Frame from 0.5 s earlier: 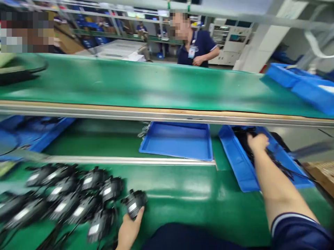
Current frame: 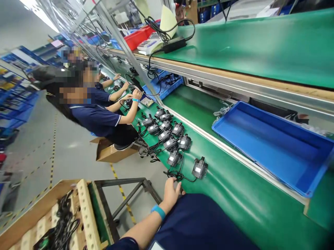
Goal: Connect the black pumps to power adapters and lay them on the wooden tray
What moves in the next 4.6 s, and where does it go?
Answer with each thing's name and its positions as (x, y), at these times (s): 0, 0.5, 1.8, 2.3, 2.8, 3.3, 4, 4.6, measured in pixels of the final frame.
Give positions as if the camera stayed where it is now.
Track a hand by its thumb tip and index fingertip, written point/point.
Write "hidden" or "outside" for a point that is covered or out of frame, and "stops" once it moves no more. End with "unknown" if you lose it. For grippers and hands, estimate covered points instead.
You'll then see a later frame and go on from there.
black pump with cable: (199, 167) (199, 168) (198, 168) (198, 168) (195, 170) (201, 170) (203, 176) (202, 176)
black power adapter with cord: outside (254, 202) (235, 195) (235, 195) (235, 213) (243, 219) (247, 206) (246, 205)
left hand: (181, 183)/(178, 180) (175, 180)/(170, 179) (160, 171)/(161, 171) (170, 181)/(170, 175) (177, 176)/(176, 180) (190, 185)/(193, 181) (202, 205)/(212, 198) (209, 217)/(211, 214)

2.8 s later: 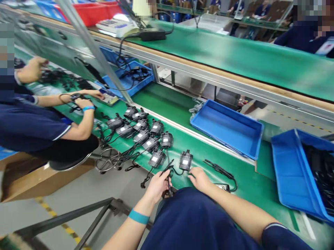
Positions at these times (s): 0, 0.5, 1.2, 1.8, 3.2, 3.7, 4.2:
black pump with cable: (186, 161) (190, 161) (198, 161) (196, 162) (187, 165) stops
black power adapter with cord: (222, 186) (226, 189) (234, 173) (231, 173) hidden hidden hidden
left hand: (170, 171)/(168, 176) (184, 177)/(185, 172) (203, 186)/(208, 177) (210, 193)/(210, 191) (211, 187)/(204, 192) (213, 189)/(209, 190) (213, 191)/(208, 188)
right hand: (190, 178)/(188, 176) (204, 184)/(205, 181) (218, 190)/(213, 187) (216, 194)/(209, 191) unknown

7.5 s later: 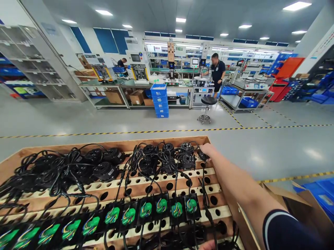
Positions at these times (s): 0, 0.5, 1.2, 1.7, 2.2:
black pump with cable: hidden hidden (205, 228) (218, 206) (206, 194)

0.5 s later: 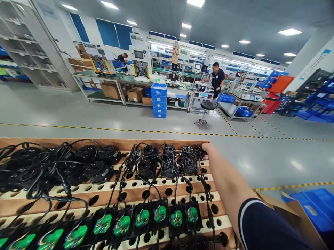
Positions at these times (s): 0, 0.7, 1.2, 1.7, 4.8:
black pump with cable: hidden (211, 242) (221, 216) (206, 202) (205, 206)
large slatted wooden tray: (117, 201) (117, 201) (117, 201) (117, 201) outside
right hand: (202, 148)/(204, 151) (215, 181)/(215, 191) (215, 172)/(212, 171) outside (246, 238)/(244, 239)

